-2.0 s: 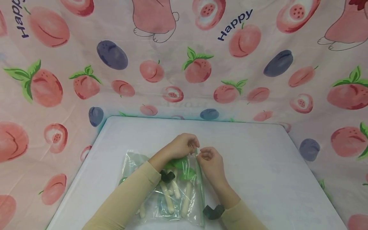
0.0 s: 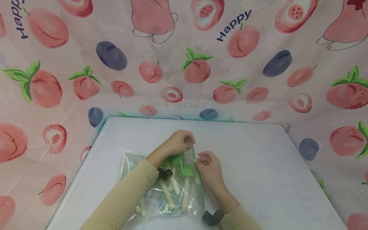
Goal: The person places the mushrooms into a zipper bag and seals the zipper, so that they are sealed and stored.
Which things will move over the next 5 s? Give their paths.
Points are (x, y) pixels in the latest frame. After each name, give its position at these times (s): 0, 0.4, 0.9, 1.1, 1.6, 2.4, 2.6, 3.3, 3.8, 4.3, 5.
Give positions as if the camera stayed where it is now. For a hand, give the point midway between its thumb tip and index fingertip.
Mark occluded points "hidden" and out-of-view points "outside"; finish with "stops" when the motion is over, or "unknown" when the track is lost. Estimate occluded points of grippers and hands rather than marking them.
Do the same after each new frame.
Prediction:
left hand: (193, 145) (192, 144) (191, 143) (190, 143) (189, 142) (188, 141) (188, 140) (186, 139) (186, 138) (186, 137) (185, 136)
right hand: (198, 158) (197, 159) (196, 160) (196, 160) (196, 161) (196, 162) (195, 162) (195, 163) (195, 164) (197, 165) (198, 167)

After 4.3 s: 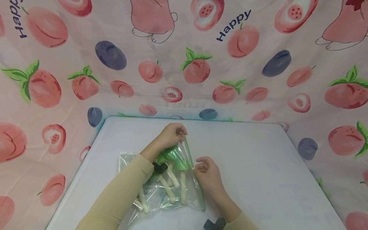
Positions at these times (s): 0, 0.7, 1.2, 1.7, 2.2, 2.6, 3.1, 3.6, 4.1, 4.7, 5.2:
left hand: (185, 137) (184, 135) (183, 134) (182, 133) (181, 132) (180, 131) (179, 130) (177, 130) (177, 130) (178, 130) (182, 132)
right hand: (197, 165) (198, 167) (199, 168) (200, 169) (200, 171) (201, 172) (203, 174) (206, 177) (207, 179) (209, 179) (211, 168)

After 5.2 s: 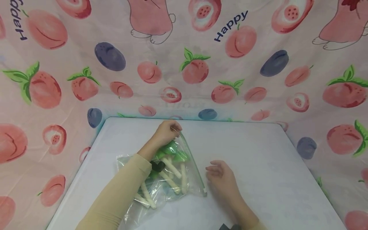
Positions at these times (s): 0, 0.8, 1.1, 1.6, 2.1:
clear zipper bag of green-capped mushrooms: (162, 177) (165, 177) (166, 177) (166, 177) (170, 179)
left hand: (181, 132) (189, 138) (189, 139) (190, 141) (184, 136)
right hand: (210, 168) (203, 157) (201, 159) (201, 160) (204, 160)

